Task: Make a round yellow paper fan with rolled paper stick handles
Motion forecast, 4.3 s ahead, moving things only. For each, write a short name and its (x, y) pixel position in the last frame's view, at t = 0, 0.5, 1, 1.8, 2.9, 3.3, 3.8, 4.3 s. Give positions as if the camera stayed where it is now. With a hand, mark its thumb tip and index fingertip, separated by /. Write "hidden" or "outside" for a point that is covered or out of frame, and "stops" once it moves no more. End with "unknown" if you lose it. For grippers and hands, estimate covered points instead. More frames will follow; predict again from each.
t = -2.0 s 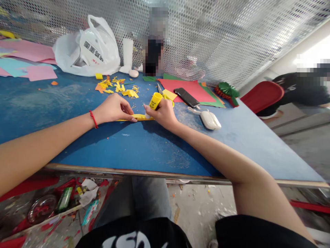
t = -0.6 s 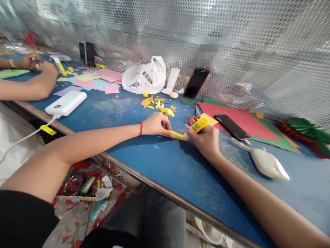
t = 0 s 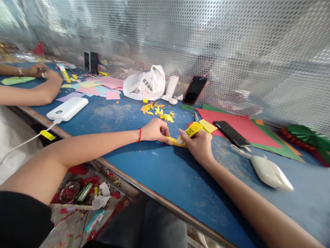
yellow glue stick: (190, 132) (187, 131) (191, 131) (197, 131) (202, 132) (204, 133) (193, 133) (197, 132)
right hand: (179, 130)/(186, 140) (176, 131)/(187, 139) (179, 131)/(191, 139) (187, 128)/(196, 138) unknown

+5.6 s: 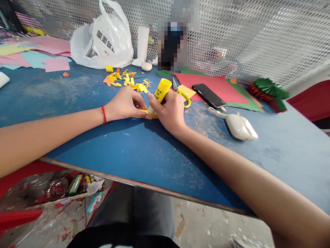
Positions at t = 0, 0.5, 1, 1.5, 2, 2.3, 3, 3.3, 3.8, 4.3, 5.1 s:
yellow glue stick: (160, 94) hidden hidden hidden hidden hidden hidden hidden (142, 42) (145, 57) (145, 57)
yellow pleated paper fan: (145, 114) (144, 114) (144, 115) (148, 113) (150, 114) (150, 113) (147, 86) (134, 63) (124, 52) (115, 42) (118, 42)
left hand: (149, 117)/(144, 113) (147, 119)/(146, 108) (144, 118)/(146, 107) (153, 119)/(146, 114) (154, 118)/(145, 113) (152, 118)/(146, 114) (148, 89)/(139, 87) (130, 67)/(124, 69) (129, 62)/(119, 80) (108, 42)/(106, 61) (106, 43)/(96, 54)
right hand: (147, 94)/(159, 103) (144, 96)/(154, 103) (146, 102)/(155, 107) (152, 99)/(166, 106) (161, 100)/(173, 107) (169, 98)/(178, 105) (194, 68)/(194, 56) (157, 80)/(155, 68) (151, 80)/(152, 77) (147, 85)/(148, 78) (140, 70)/(138, 64)

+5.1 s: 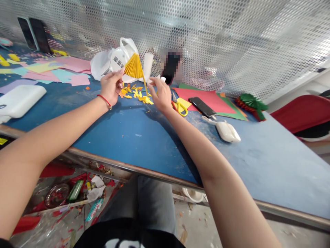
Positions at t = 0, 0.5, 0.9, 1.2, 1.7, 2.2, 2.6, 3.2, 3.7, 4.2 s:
yellow pleated paper fan: (134, 68) (142, 80) (149, 83) (148, 83) (147, 90) (146, 105) (149, 106) (152, 110) (151, 103) (137, 90)
left hand: (125, 68)/(118, 76) (126, 81)/(121, 77) (129, 82)/(123, 75) (125, 71)/(117, 66) (129, 72)/(128, 69) (140, 75)/(144, 80) (147, 74)/(148, 81) (151, 82)/(150, 88) (149, 76)/(147, 79) (135, 64)/(130, 77)
right hand: (148, 87)/(146, 82) (160, 80)/(162, 86) (175, 67)/(178, 65) (174, 65)/(178, 62) (170, 61)/(172, 64) (159, 54)/(162, 71) (148, 50)/(153, 65) (139, 52)/(153, 64) (145, 40)/(157, 46) (141, 82)/(138, 81)

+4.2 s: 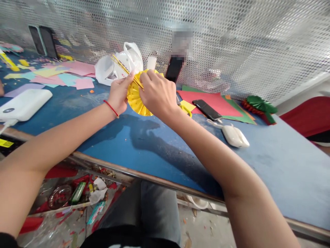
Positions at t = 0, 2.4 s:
left hand: (138, 68)/(133, 81) (144, 84)/(138, 95)
right hand: (144, 85)/(141, 85) (146, 85)/(144, 93)

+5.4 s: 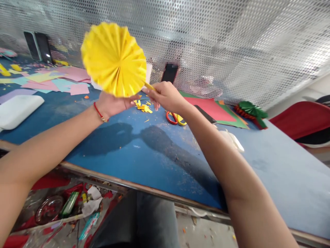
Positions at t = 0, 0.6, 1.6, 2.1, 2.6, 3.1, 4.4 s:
yellow pleated paper fan: (115, 61) (142, 62) (133, 57) (138, 49) (145, 54) (155, 77) (154, 68)
right hand: (141, 87)/(151, 98) (136, 102)/(137, 104) (133, 104)/(135, 106) (130, 106)/(132, 110) (128, 108)/(132, 112) (143, 96)/(141, 103) (142, 94)/(140, 98)

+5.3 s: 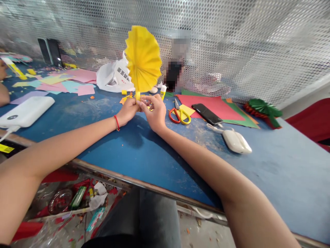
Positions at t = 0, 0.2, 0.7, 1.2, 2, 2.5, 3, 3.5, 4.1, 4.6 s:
yellow glue stick: (162, 94) (162, 94) (162, 94) (162, 94) (162, 94) (162, 94) (162, 94) (162, 94) (160, 94) (167, 85)
yellow pleated paper fan: (142, 62) (135, 63) (139, 62) (141, 57) (134, 60) (133, 61) (129, 64) (124, 65) (143, 75) (136, 76)
left hand: (148, 105)/(143, 106) (145, 95)/(139, 104) (144, 92)/(140, 98) (141, 91)/(140, 100) (139, 89)/(142, 93) (143, 91)/(144, 94) (143, 91)/(143, 97) (139, 88)/(139, 93) (147, 100)/(146, 103) (140, 98)/(142, 102)
right hand: (140, 101)/(140, 99) (143, 97)/(143, 100) (141, 98)/(141, 102) (139, 101)/(140, 102) (140, 102)/(142, 101) (135, 103)/(135, 106) (139, 97)/(136, 106) (144, 97)/(142, 101) (157, 101)/(159, 101) (162, 92)/(163, 89)

